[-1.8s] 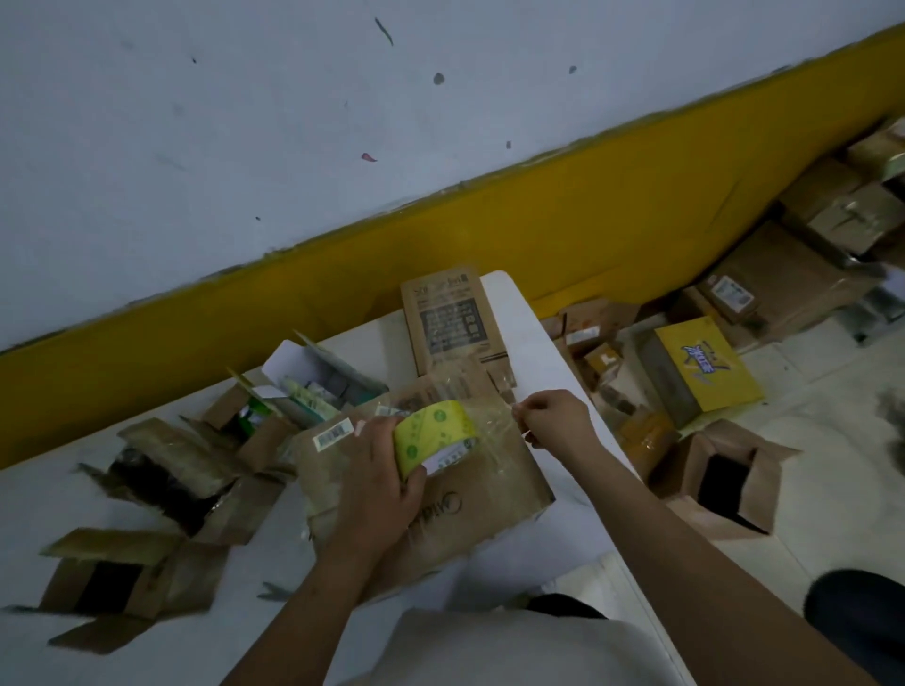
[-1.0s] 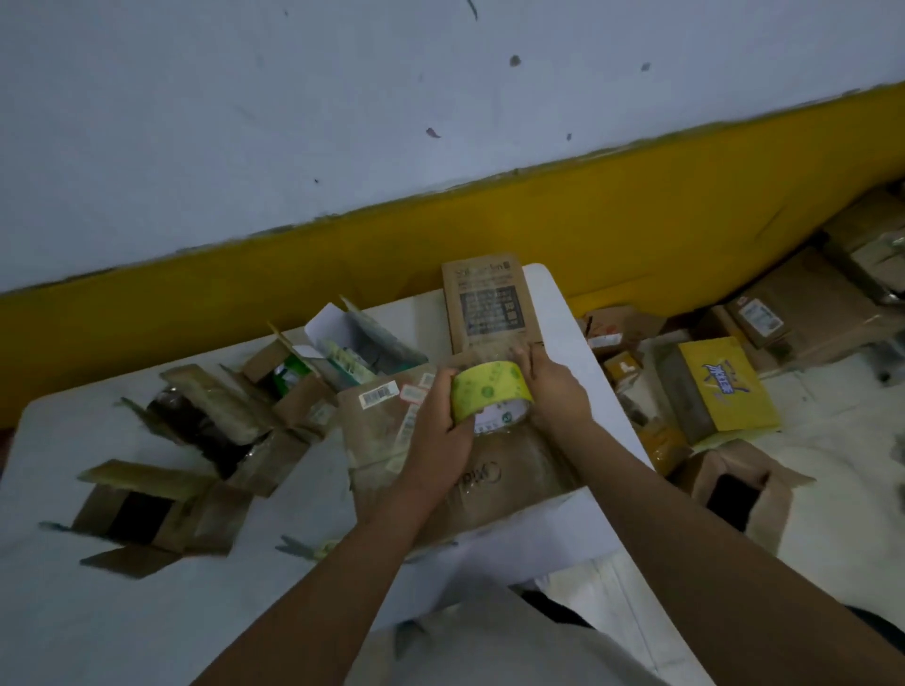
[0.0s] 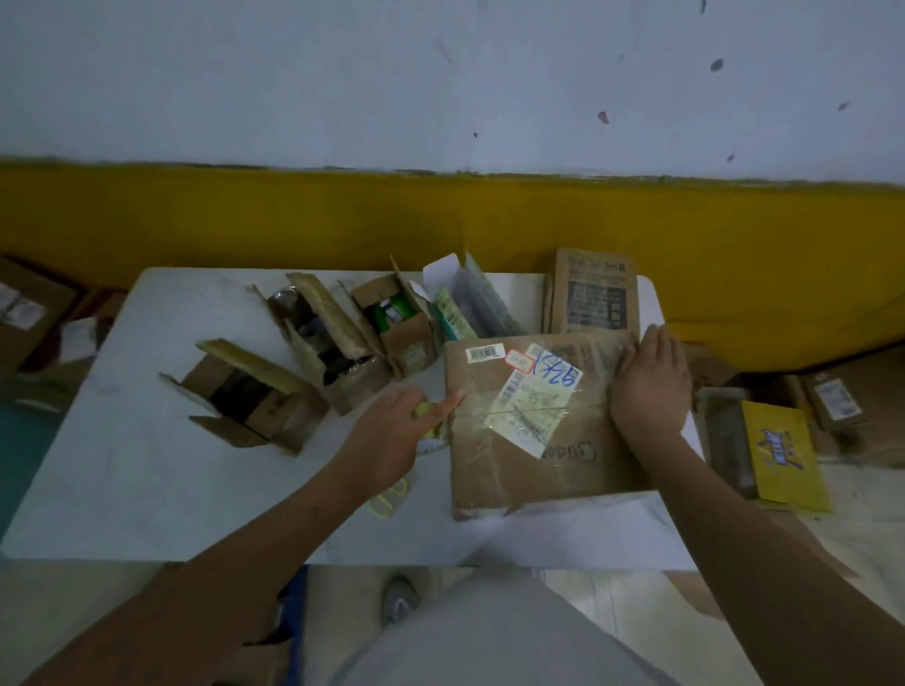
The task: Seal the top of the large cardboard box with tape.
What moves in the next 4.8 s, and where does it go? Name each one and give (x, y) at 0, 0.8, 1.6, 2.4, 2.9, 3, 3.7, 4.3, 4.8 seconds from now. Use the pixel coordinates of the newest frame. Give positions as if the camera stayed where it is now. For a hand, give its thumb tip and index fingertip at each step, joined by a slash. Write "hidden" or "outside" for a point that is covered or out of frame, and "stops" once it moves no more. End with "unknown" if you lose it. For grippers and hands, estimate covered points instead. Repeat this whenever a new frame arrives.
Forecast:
yellow-green tape roll: (430, 424) (405, 433) (405, 433) (405, 433) (394, 454) (385, 452) (384, 452) (330, 449) (276, 526)
yellow-handled scissors: (385, 496) (385, 496) (370, 491) (445, 358) (475, 360) (477, 395) (433, 453) (438, 467) (416, 493)
left hand: (424, 426)/(454, 387) (330, 512)/(305, 455) (288, 515)/(296, 490) (361, 415)/(366, 398) (427, 433)/(432, 426) (416, 434)/(428, 421) (421, 429)/(421, 426) (377, 439)/(369, 444) (287, 515)/(296, 491)
right hand: (634, 344)/(656, 333) (325, 506)/(310, 494) (369, 511)/(390, 502) (428, 377)/(429, 386) (452, 363)/(448, 381) (443, 397)/(446, 430) (399, 439)/(419, 486) (419, 473)/(419, 512) (377, 471)/(391, 469)

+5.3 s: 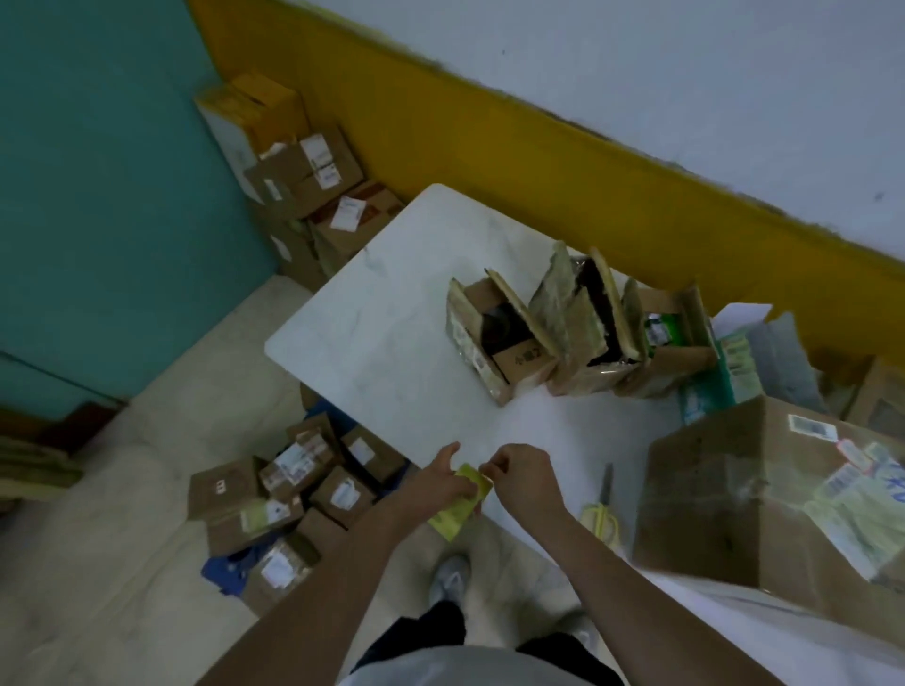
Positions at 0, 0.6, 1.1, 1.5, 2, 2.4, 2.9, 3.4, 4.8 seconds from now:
large cardboard box with shipping label: (785, 516) (785, 516) (785, 516) (785, 516) (785, 516) (785, 516) (723, 502) (719, 497) (765, 513)
yellow-green tape roll: (461, 502) (444, 516) (445, 522) (446, 520) stops
left hand: (484, 486)/(461, 445) (464, 493)/(449, 487) (457, 487)/(448, 485) (460, 472)/(452, 487) (515, 439)/(515, 417) (771, 466)/(746, 419) (793, 458)/(759, 402) (807, 466)/(755, 405) outside
right hand: (484, 467)/(489, 479) (473, 473)/(475, 480) (468, 469)/(486, 465) (487, 537)/(471, 490) (561, 482)/(538, 455) outside outside outside outside

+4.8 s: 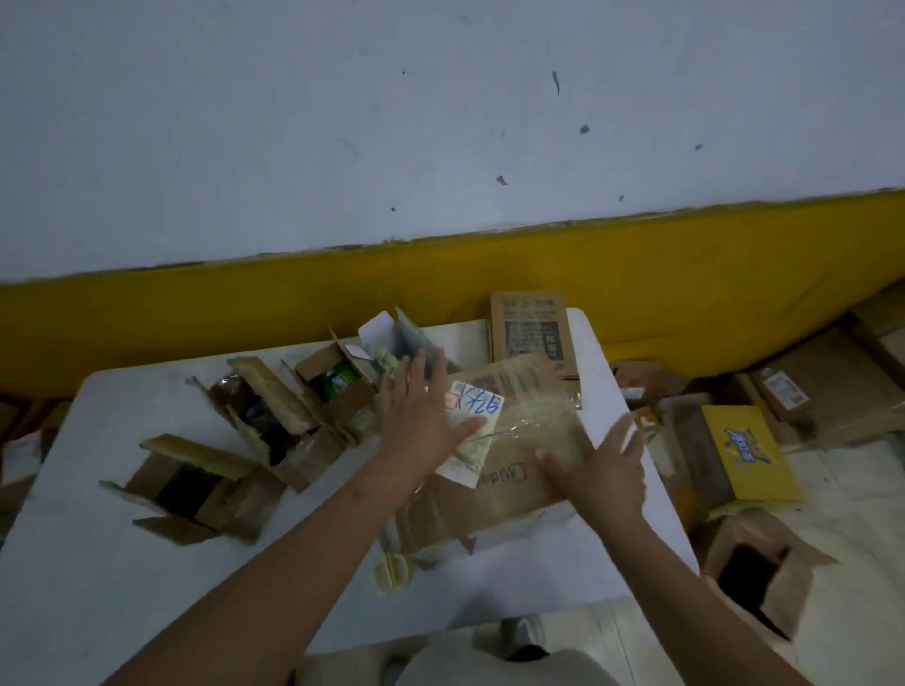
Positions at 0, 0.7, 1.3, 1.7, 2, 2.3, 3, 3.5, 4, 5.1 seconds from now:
yellow-green tape roll: outside outside outside outside (218, 639) (376, 507) (544, 550) (550, 575) (543, 567) (537, 563)
left hand: (486, 412)/(434, 342) (477, 378)/(460, 356) (240, 653)/(232, 664) (241, 650)/(242, 672) (230, 582)/(233, 584) (393, 479)/(372, 426) (545, 522)/(505, 503) (538, 538)/(514, 543) (534, 543)/(511, 547) (525, 525)/(536, 539)
right hand: (535, 449)/(627, 413) (500, 489)/(505, 513) (257, 649)/(269, 646) (239, 647)/(248, 682) (226, 571)/(218, 581) (394, 421)/(387, 440) (480, 393)/(476, 396) (462, 352)/(463, 362) (450, 361)/(476, 368) (476, 464)/(448, 398)

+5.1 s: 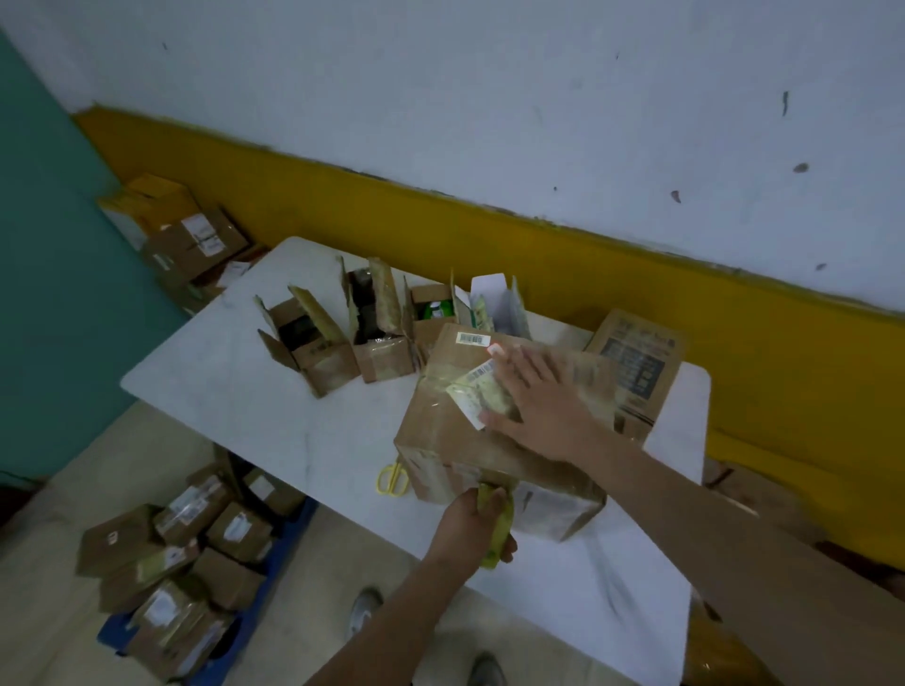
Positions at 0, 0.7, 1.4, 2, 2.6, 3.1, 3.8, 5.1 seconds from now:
large cardboard box with shipping label: (502, 429) (502, 429) (523, 518) (526, 505) (526, 505) (526, 505) (534, 506) (560, 462)
yellow-green tape roll: (493, 525) (480, 527) (480, 527) (559, 445) (487, 673) (490, 649) (506, 611) (534, 600)
left hand: (502, 488)/(507, 510) (458, 473)/(374, 433) (509, 417)/(442, 379) (554, 451)/(535, 466) (498, 627)/(483, 662) (499, 607)/(503, 621) (468, 519)/(429, 492) (550, 563)/(545, 579)
right hand: (485, 406)/(499, 350) (516, 482)/(569, 376) (577, 418)/(598, 421) (591, 432)/(617, 406) (587, 432)/(615, 411) (485, 516)/(506, 461) (593, 561)/(625, 515) (604, 418)/(613, 380)

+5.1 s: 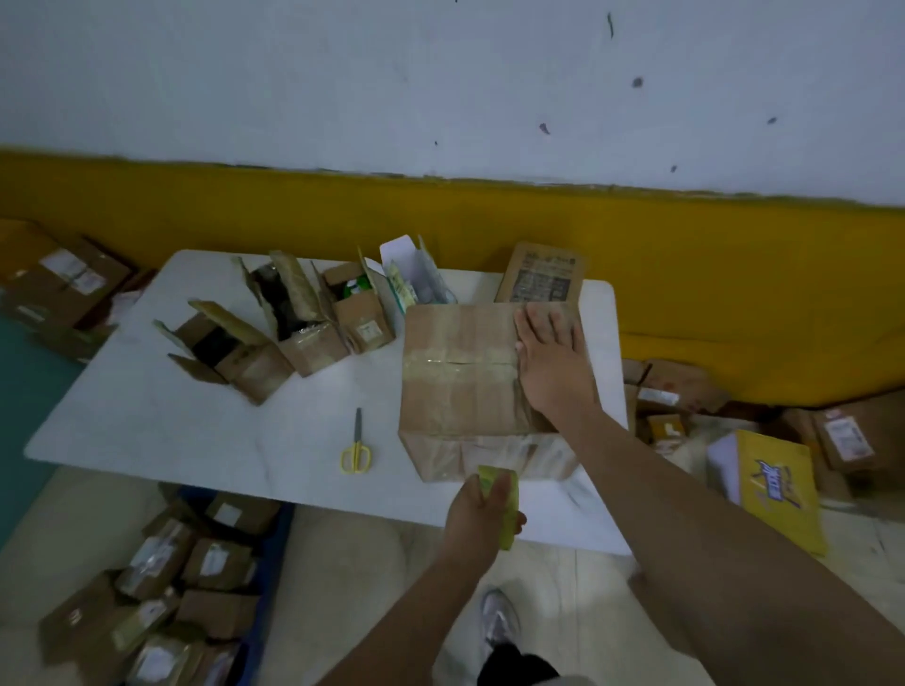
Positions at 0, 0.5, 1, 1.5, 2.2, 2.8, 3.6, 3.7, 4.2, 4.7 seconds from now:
large cardboard box with shipping label: (495, 389) (495, 389) (493, 388) (501, 420) (501, 420) (501, 420) (522, 464) (524, 456) (512, 418) (512, 418)
yellow-green tape roll: (498, 506) (496, 488) (486, 474) (507, 343) (507, 553) (487, 550) (514, 433) (514, 433) (550, 368) (501, 585)
left hand: (504, 473)/(504, 488) (511, 460)/(507, 481) (440, 406)/(396, 375) (516, 350)/(505, 351) (507, 536)/(486, 566) (489, 528)/(466, 545) (462, 389)/(435, 390) (479, 391)/(465, 363) (555, 360)/(533, 360) (510, 509)/(519, 542)
right hand: (523, 340)/(524, 306) (485, 434)/(488, 368) (542, 409)/(591, 352) (519, 384)/(512, 352) (527, 376)/(532, 337) (489, 470)/(482, 425) (567, 391)/(600, 397) (556, 392)/(579, 373) (551, 394)/(582, 354) (553, 388)/(584, 354)

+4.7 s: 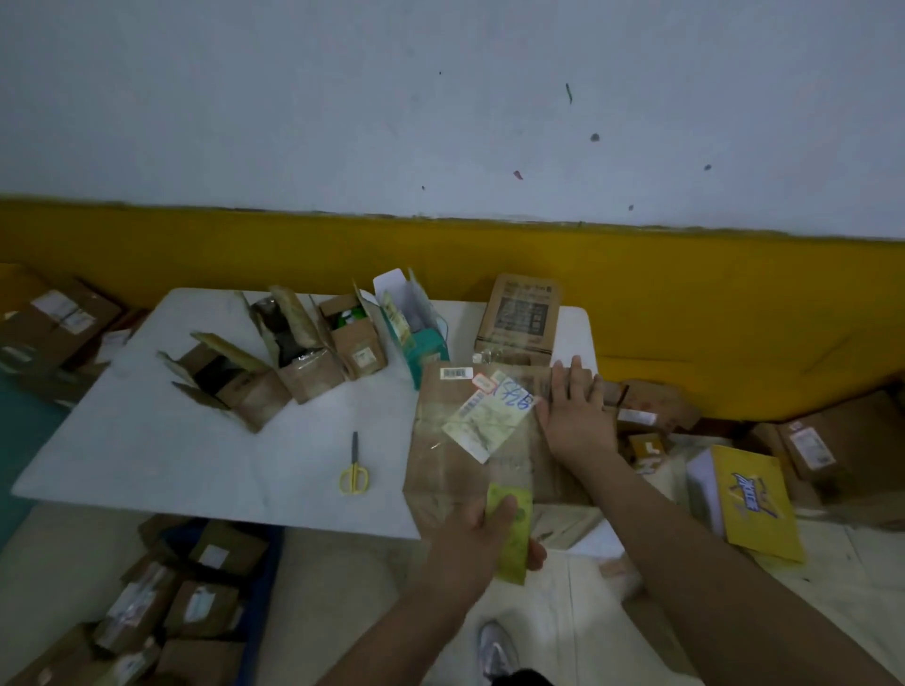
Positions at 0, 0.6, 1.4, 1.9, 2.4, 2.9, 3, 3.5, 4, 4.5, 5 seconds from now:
yellow-green tape roll: (509, 533) (503, 507) (495, 509) (495, 509) (495, 509) (506, 505) (506, 503) (502, 549) (503, 528) (501, 531) (488, 538)
yellow-handled scissors: (353, 468) (353, 468) (353, 468) (349, 464) (360, 463) (520, 376) (512, 390) (535, 441) (562, 499) (556, 498) (548, 500)
left hand: (509, 495)/(518, 525) (507, 483)/(517, 498) (354, 486)/(360, 496) (349, 479)/(336, 477) (368, 484)/(370, 474) (501, 473)/(490, 472) (508, 474)/(487, 463) (501, 514)/(498, 511) (509, 490)/(498, 489) (504, 495)/(500, 489) (502, 497)/(496, 492)
right hand: (539, 396)/(564, 365) (504, 361)/(512, 329) (395, 436)/(396, 412) (381, 514)/(375, 505) (373, 481)/(363, 492) (510, 386)/(515, 406) (511, 398)/(516, 414) (527, 448)/(549, 458) (552, 502)/(598, 514) (540, 501)/(583, 516) (538, 514)/(571, 516)

